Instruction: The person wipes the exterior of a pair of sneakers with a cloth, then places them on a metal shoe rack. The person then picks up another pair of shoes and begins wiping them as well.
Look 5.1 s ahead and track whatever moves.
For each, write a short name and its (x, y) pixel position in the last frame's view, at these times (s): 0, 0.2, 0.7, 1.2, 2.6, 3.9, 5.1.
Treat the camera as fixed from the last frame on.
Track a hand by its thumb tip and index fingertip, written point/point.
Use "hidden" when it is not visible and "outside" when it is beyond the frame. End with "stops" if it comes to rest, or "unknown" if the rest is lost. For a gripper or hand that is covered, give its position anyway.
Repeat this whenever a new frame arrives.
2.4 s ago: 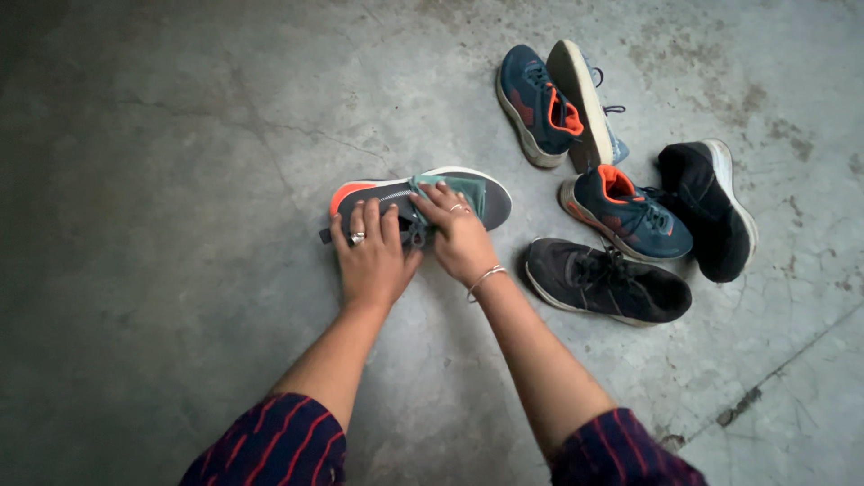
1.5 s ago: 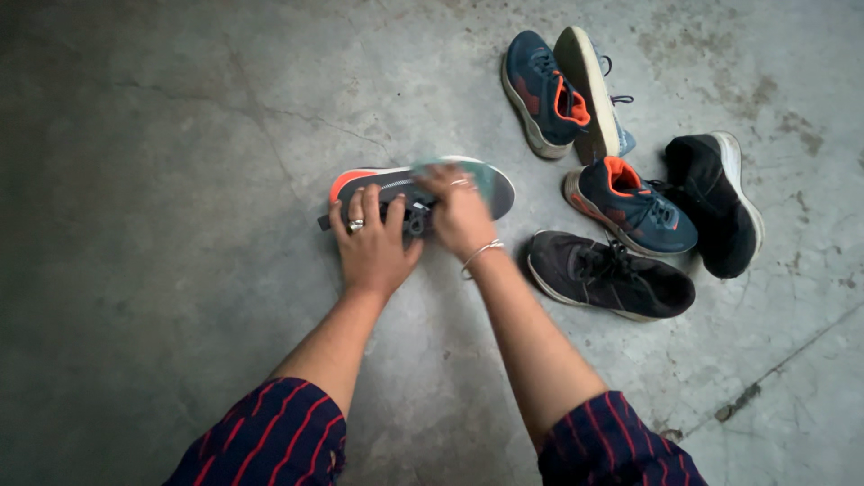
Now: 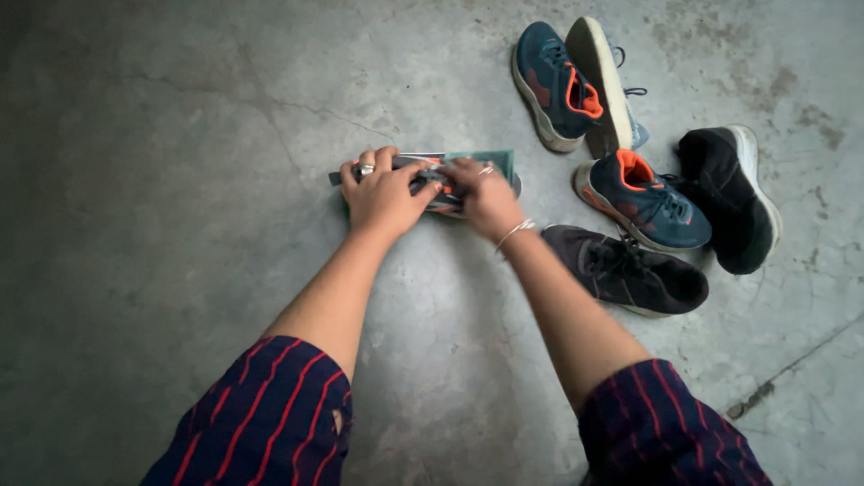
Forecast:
green cloth: (483, 166) (515, 169) (492, 161) hidden (502, 176) (490, 181) (503, 183)
right hand: (477, 196)/(447, 168) (483, 180)/(466, 154) (455, 177)/(442, 155) (480, 177)/(449, 161) (521, 194)/(493, 177) (481, 212)/(463, 177) (497, 205)/(477, 173)

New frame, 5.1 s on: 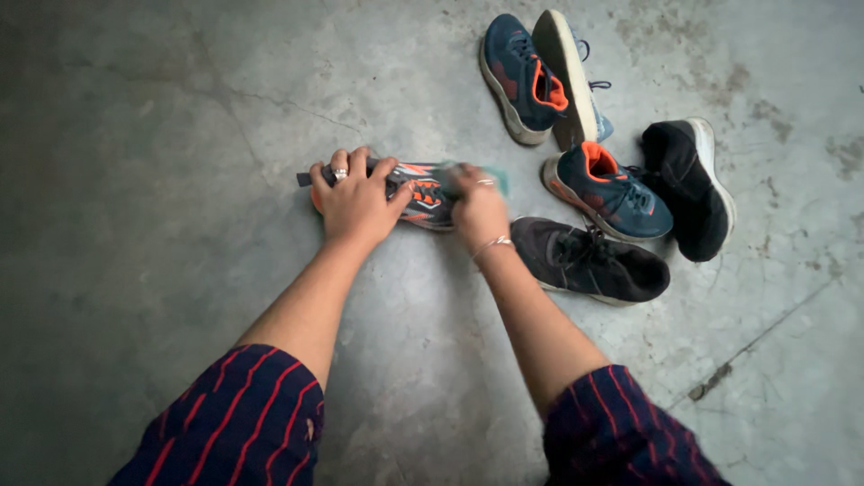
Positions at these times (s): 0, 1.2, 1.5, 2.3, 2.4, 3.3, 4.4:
green cloth: (475, 180) (458, 172) (485, 174) (460, 186) (467, 182) (460, 188) (470, 188)
right hand: (469, 202)/(449, 168) (459, 188)/(447, 167) (457, 190)/(438, 171) (454, 216)/(433, 184) (460, 216)/(440, 180) (449, 225)/(438, 184) (464, 219)/(454, 179)

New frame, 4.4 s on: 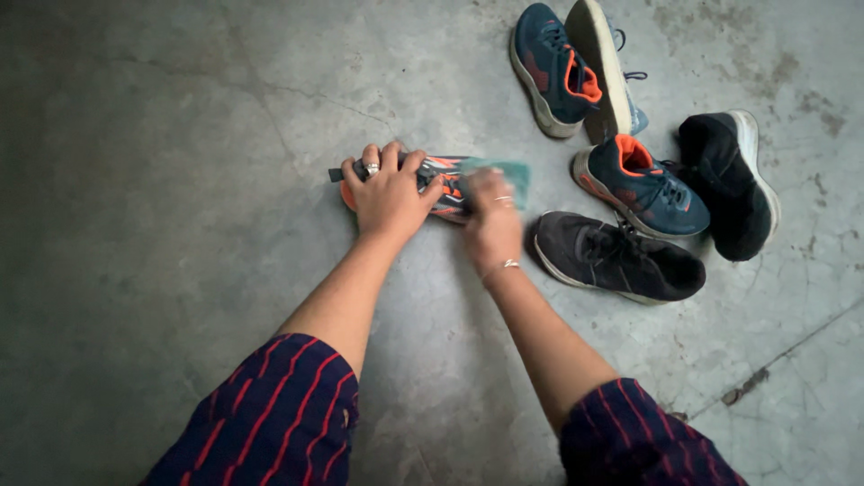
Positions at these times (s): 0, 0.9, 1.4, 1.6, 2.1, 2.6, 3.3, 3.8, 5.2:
green cloth: (497, 180) (497, 177) (486, 172) (501, 173) (509, 183) (488, 187) (501, 191) (537, 168) (482, 169)
left hand: (438, 181)/(420, 155) (438, 179)/(420, 155) (437, 178)/(418, 151) (433, 181)/(415, 155) (434, 184)/(417, 158) (435, 179)/(418, 153) (437, 176)/(418, 149) (438, 173)/(420, 153) (440, 159)/(422, 147)
right hand: (489, 210)/(481, 170) (484, 216)/(471, 173) (478, 210)/(463, 174) (486, 203)/(475, 165) (495, 214)/(487, 173) (474, 233)/(467, 185) (484, 219)/(488, 182) (527, 181)/(537, 162) (464, 206)/(466, 177)

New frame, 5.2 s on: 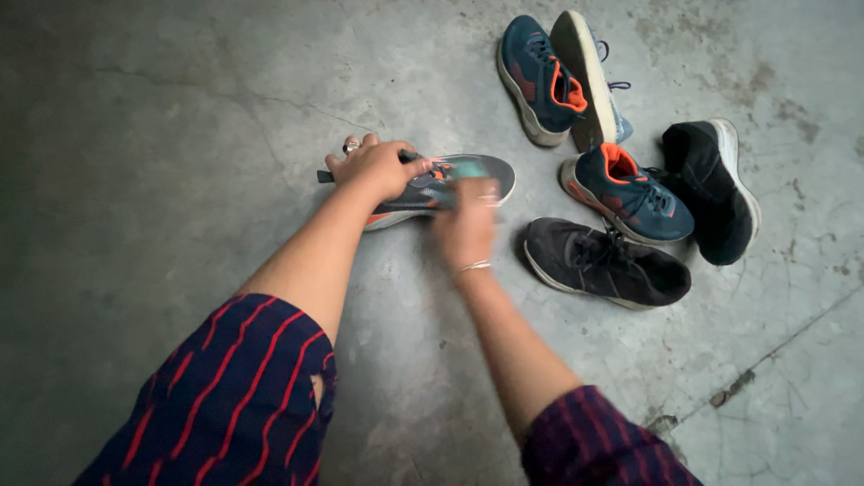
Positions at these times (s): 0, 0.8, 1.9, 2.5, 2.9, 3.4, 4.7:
green cloth: (468, 174) (390, 209) (435, 171) (380, 205) (403, 199) (390, 204) (454, 188)
left hand: (429, 166)/(412, 156) (428, 159)/(406, 158) (419, 147)/(401, 140) (422, 153)/(402, 147) (426, 155)/(403, 150) (425, 147)/(401, 146) (426, 155)/(399, 156)
right hand: (451, 211)/(453, 181) (348, 231)/(348, 209) (409, 219)/(393, 178) (346, 251)/(331, 227) (408, 244)/(387, 221) (381, 253)/(356, 230) (455, 225)/(444, 186)

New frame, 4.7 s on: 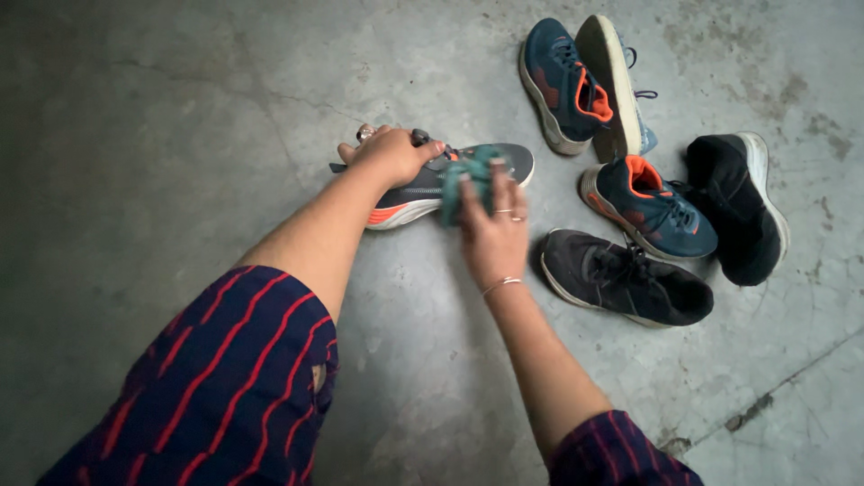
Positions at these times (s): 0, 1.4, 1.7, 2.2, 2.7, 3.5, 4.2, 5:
grey and orange sneaker: (432, 182) (425, 189) (430, 187) (423, 192) (428, 191) (445, 196) stops
green cloth: (473, 182) (474, 162) (418, 199) (452, 196) (481, 186) (433, 179) (446, 231) (506, 186)
left hand: (442, 148)/(414, 149) (436, 159)/(422, 159) (433, 160)/(416, 163) (433, 163)/(412, 166) (436, 188)/(422, 173) (451, 204)/(436, 182) (450, 196)/(434, 183) (452, 201)/(424, 184)
right hand: (471, 221)/(462, 181) (483, 196)/(468, 154) (409, 247)/(384, 211) (467, 234)/(441, 204) (474, 225)/(475, 178) (458, 190)/(438, 170) (428, 240)/(452, 222) (509, 210)/(499, 181)

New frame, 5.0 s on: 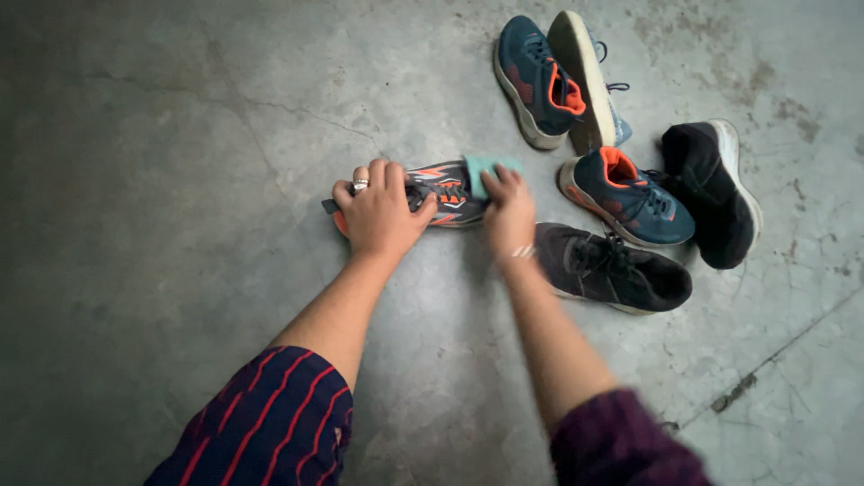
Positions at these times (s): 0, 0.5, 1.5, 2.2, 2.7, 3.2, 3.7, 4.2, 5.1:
green cloth: (490, 174) (448, 223) (485, 199) (496, 185) (445, 215) (448, 209) (477, 209) (487, 225) (433, 237)
right hand: (495, 199)/(482, 170) (448, 231)/(454, 220) (487, 202)/(495, 189) (491, 201)/(501, 184) (432, 223)/(449, 208) (433, 215)/(448, 209) (487, 207)/(497, 204) (499, 216)/(503, 218) (408, 240)/(413, 242)

